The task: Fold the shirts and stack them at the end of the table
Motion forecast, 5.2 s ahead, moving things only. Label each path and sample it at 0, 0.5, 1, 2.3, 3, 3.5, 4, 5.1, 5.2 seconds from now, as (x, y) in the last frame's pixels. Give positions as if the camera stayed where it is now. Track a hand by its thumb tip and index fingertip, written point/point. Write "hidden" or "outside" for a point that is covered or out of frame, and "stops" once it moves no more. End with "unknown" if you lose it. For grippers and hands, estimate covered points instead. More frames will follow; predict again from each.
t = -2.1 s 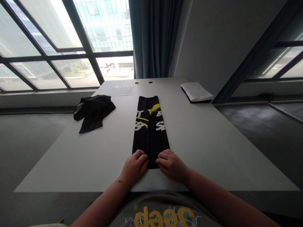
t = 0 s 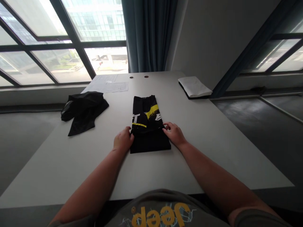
black T-shirt with white and yellow print: (148, 125) (148, 125) (148, 124) (146, 132) (147, 130) (147, 132) (147, 129) (150, 135) (149, 135)
left hand: (132, 134)/(132, 130) (135, 128)/(137, 126) (132, 128)/(133, 129) (138, 142)/(138, 133) (133, 114)/(130, 109) (133, 105)/(132, 101) (129, 104)/(128, 98) (141, 116)/(139, 110) (137, 115)/(135, 110)
right hand: (164, 129)/(163, 125) (163, 128)/(162, 128) (143, 129)/(140, 127) (145, 139)/(142, 128) (146, 118)/(144, 112) (147, 104)/(146, 100) (152, 102)/(151, 102) (147, 116)/(147, 109) (148, 115)/(148, 108)

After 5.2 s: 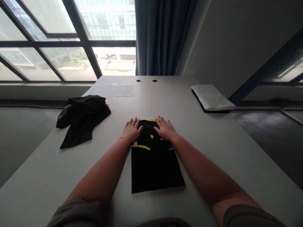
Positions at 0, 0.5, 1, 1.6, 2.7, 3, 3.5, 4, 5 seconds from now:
black T-shirt with white and yellow print: (154, 152) (154, 151) (151, 150) (152, 151) (153, 157) (153, 158) (152, 145) (152, 144) (155, 147)
left hand: (142, 126)/(140, 119) (133, 126)/(131, 126) (134, 128)/(132, 130) (143, 189)/(150, 177) (129, 162)/(133, 159) (131, 154)/(133, 153) (137, 132)/(135, 135) (141, 130)/(142, 130) (148, 137)/(147, 133)
right hand: (154, 127)/(155, 118) (165, 125)/(165, 125) (165, 131)/(167, 133) (167, 189)/(159, 167) (177, 159)/(173, 160) (175, 154)/(173, 148) (167, 133)/(167, 128) (164, 131)/(164, 128) (167, 131)/(164, 130)

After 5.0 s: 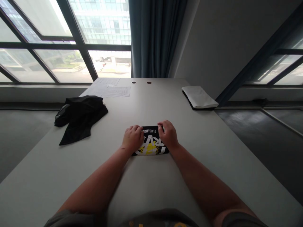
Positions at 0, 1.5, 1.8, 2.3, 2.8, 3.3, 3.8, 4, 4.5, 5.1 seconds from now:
black T-shirt with white and yellow print: (150, 141) (148, 141) (148, 142) (149, 140) (148, 140) (149, 140) (148, 140) (149, 139) (149, 140) (147, 157)
left hand: (143, 132)/(142, 129) (129, 130)/(133, 127) (129, 129)/(133, 127) (130, 128)/(133, 126) (139, 130)/(142, 124) (148, 136)/(146, 127) (140, 133)/(139, 125) (140, 133)/(140, 126) (147, 135)/(146, 126) (147, 139)/(142, 138)
right hand: (160, 126)/(157, 125) (163, 127)/(164, 128) (163, 130)/(163, 125) (164, 130)/(163, 128) (156, 130)/(155, 124) (152, 135)/(154, 125) (154, 133)/(156, 125) (156, 132)/(157, 125) (156, 131)/(155, 125) (153, 135)/(149, 134)

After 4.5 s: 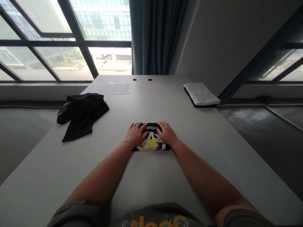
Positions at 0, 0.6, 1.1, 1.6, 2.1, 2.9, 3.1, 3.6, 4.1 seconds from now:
black T-shirt with white and yellow print: (150, 137) (149, 154) (149, 151) (144, 146) stops
left hand: (148, 132)/(148, 124) (148, 136)/(144, 135) (147, 132)/(143, 132) (141, 128)/(139, 130) (141, 127)/(140, 129) (140, 127)/(139, 129) (140, 127)/(139, 129) (145, 138)/(142, 128) (141, 128)/(140, 131)
right hand: (157, 129)/(156, 123) (154, 132)/(151, 131) (156, 129)/(156, 128) (154, 137)/(150, 133) (152, 138)/(148, 138) (152, 139)/(147, 137) (151, 139)/(149, 139) (152, 139)/(150, 138) (152, 138)/(147, 132)

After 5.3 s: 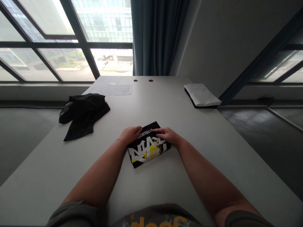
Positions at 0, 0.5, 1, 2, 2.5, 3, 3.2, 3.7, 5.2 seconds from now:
black T-shirt with white and yellow print: (148, 145) (151, 142) (166, 128) (201, 96) stops
black shirt with small grey stripes: (85, 113) (85, 113) (85, 113) (85, 113) (85, 113) (85, 113) (85, 113) (83, 110) (97, 117)
left hand: (142, 129)/(142, 131) (139, 127)/(137, 130) (138, 127)/(136, 130) (139, 127)/(137, 130) (139, 127)/(137, 129) (139, 127)/(137, 129) (137, 125)/(136, 128) (97, 118)/(91, 113) (135, 128)/(136, 118)
right hand: (155, 136)/(150, 131) (159, 134)/(154, 128) (175, 124)/(168, 117) (202, 102)/(209, 99) unknown

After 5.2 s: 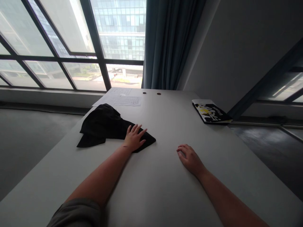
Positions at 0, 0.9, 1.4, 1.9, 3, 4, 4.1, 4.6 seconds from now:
black shirt with small grey stripes: (110, 126) (137, 134) (150, 132) (149, 133) (149, 137) stops
left hand: (144, 139)/(146, 130) (151, 143)/(152, 138) (135, 144)/(136, 133) (135, 137)/(136, 137) (138, 140)/(138, 135) (138, 141)/(139, 132) (138, 141)/(139, 133) (142, 146)/(145, 144)
right hand: (179, 152)/(177, 152) (168, 158)/(162, 150) (199, 136)/(199, 134) (175, 147)/(174, 137) (185, 140)/(183, 138) (179, 147)/(176, 139) stops

